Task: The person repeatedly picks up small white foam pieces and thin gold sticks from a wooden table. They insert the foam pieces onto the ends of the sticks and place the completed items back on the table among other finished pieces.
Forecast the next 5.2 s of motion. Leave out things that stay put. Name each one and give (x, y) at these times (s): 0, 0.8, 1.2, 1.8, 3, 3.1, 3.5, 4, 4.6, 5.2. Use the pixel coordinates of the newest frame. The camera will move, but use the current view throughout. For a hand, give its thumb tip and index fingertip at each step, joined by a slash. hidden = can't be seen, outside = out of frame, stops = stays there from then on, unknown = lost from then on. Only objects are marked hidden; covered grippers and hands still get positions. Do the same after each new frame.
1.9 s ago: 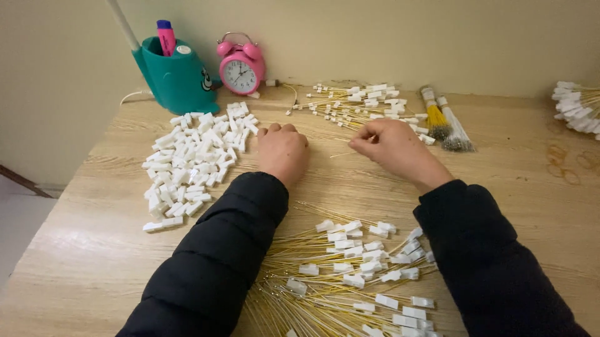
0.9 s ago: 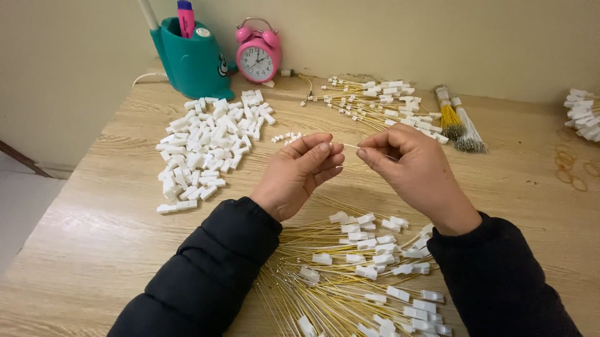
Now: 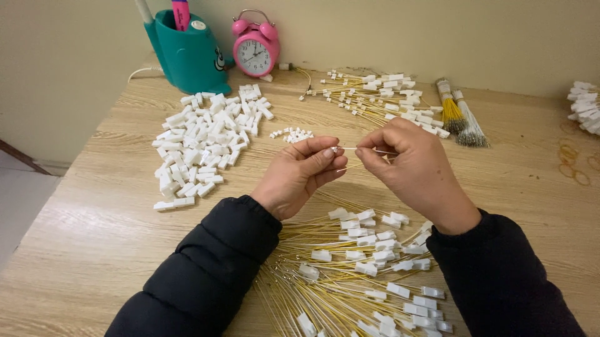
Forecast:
yellow and white wire pair with white plug: (381, 152) (381, 151) (382, 152) (374, 156) (379, 153) (379, 153) (375, 154) (348, 156) stops
right hand: (360, 150)/(361, 148) (362, 152)/(362, 151) (363, 150)/(364, 151) (357, 153)/(356, 152) (360, 155)/(365, 156) (361, 154)/(366, 157) (358, 152)/(365, 157) (351, 148)/(358, 160) (348, 165)/(357, 164) (352, 149)/(362, 162)

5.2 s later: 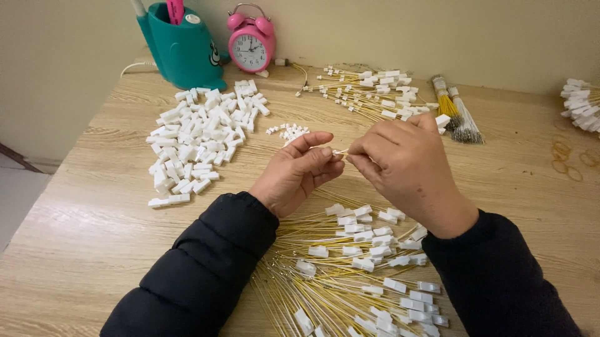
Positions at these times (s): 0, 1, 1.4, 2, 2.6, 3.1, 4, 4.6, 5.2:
yellow and white wire pair with white plug: (346, 153) (360, 145) (387, 158) (387, 158) (387, 158) (387, 158) hidden hidden hidden
yellow and white wire pair with white plug: hidden hidden hidden (387, 158) (374, 157) (368, 158) (363, 150) (360, 158) (375, 158)
small white connector piece: (336, 153) (349, 143) (358, 148) (358, 148) (358, 148) (358, 148) hidden hidden hidden
left hand: (328, 153)/(328, 139) (326, 150)/(325, 135) (333, 164)/(334, 149) (316, 142)/(320, 136) (325, 151)/(333, 150) (325, 153)/(326, 158) (305, 149)/(305, 142) (326, 147)/(325, 142) (330, 150)/(336, 145)
right hand: (349, 146)/(360, 159) (360, 148)/(364, 145) (387, 208)/(392, 206) (429, 173)/(429, 171) (434, 158)/(430, 164) (412, 167)/(409, 157) (360, 144)/(359, 156) (353, 158)/(350, 156) (356, 154)/(353, 153)

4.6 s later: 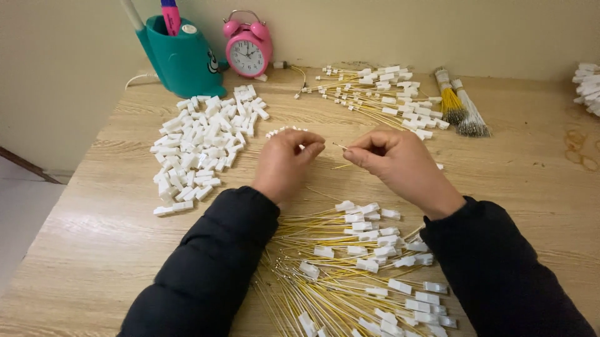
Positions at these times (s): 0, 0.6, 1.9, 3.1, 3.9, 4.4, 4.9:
yellow and white wire pair with white plug: (354, 154) (368, 155) (373, 156) (347, 149) (348, 151) (349, 149) (378, 160)
small white connector piece: hidden (331, 148) (333, 149) (331, 151) (333, 154) (334, 152) (349, 159)
left hand: (324, 146)/(323, 141) (325, 148)/(332, 143) (326, 147)/(333, 149) (322, 150)/(328, 154) (325, 154)/(329, 157) (326, 152)/(332, 153) (326, 164)/(330, 155)
right hand: (347, 155)/(345, 153) (350, 151)/(347, 150) (354, 149)/(353, 156) (348, 157)/(361, 171) (348, 154)/(360, 165) (346, 153)/(356, 162) (379, 158)/(374, 151)

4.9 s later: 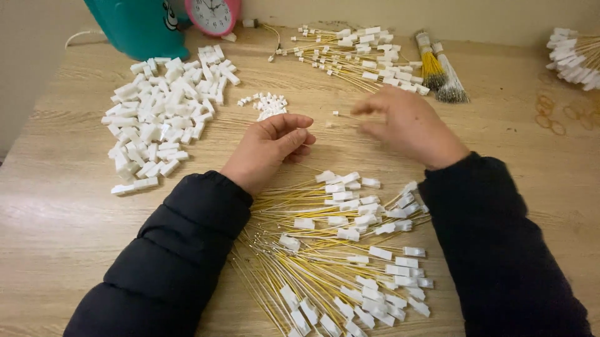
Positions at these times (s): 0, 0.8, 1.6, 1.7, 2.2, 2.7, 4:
yellow and white wire pair with white plug: (356, 118) (356, 118) (356, 118) (356, 118) (367, 110) (339, 82) (339, 82)
yellow and white wire pair with white plug: (359, 128) (359, 128) (359, 128) (359, 128) (364, 118) (350, 85) (350, 85)
yellow and white wire pair with white plug: hidden (351, 125) (349, 125) (349, 125) (335, 138) (313, 130) (334, 118)
small white connector piece: (337, 113) (337, 113) (337, 113) (337, 113) (337, 106) (300, 74) (300, 74)
small white connector piece: (329, 124) (329, 124) (329, 124) (329, 124) (333, 120) (324, 86) (324, 86)
left hand: (304, 134)/(308, 123) (290, 107)/(302, 108) (302, 121)/(309, 123) (302, 124)/(309, 124) (298, 124)/(303, 127) (306, 131)/(309, 130) (296, 116)/(294, 111)
right hand: (359, 125)/(354, 118) (393, 132)/(395, 132) (394, 129)/(400, 132) (396, 128)/(401, 130) (383, 133)/(388, 121) (312, 132)/(314, 141) (340, 117)/(334, 120)

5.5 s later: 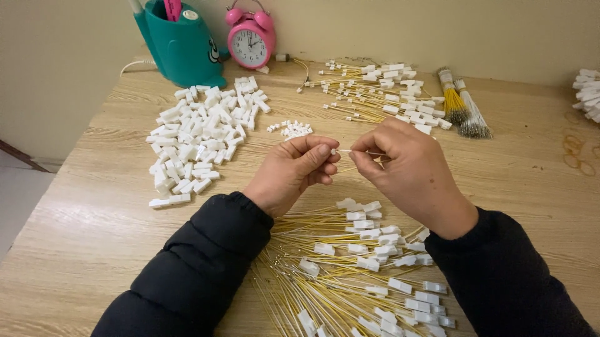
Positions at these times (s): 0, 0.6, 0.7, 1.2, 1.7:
yellow and white wire pair with white plug: (373, 154) (373, 155) (373, 157) (369, 160) (343, 151)
left hand: (327, 147)/(336, 144) (327, 151)/(335, 149) (329, 153)/(337, 152) (330, 152)/(336, 155) (321, 149)/(324, 139)
right hand: (357, 152)/(355, 153) (355, 153)/(357, 160) (352, 156)/(355, 161) (347, 158)/(349, 165) (345, 171)/(346, 172)

